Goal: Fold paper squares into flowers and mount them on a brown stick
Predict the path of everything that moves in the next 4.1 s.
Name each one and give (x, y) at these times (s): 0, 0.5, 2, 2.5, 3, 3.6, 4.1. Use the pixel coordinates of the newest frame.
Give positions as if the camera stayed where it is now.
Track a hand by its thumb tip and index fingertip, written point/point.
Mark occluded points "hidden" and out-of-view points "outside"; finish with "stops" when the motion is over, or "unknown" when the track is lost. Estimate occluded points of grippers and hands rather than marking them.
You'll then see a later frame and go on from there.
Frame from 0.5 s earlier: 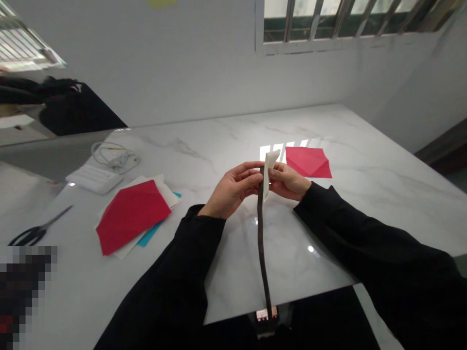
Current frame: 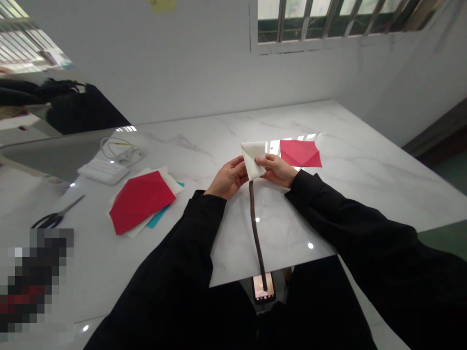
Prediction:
brown stick: (256, 234) (252, 236) (249, 221) (251, 221) (251, 221) (241, 211) (251, 209)
folded white paper flower: (253, 159) (252, 160) (236, 155) (240, 155) (238, 155) (225, 150) (228, 149)
left hand: (252, 161)/(254, 157) (250, 162)/(253, 157) (236, 157)/(239, 149) (237, 157)/(237, 150) (237, 157)/(237, 150) (226, 152)/(226, 148) (228, 150)/(225, 147)
right hand: (255, 159)/(252, 158) (255, 160)/(251, 158) (253, 173)/(249, 167) unknown

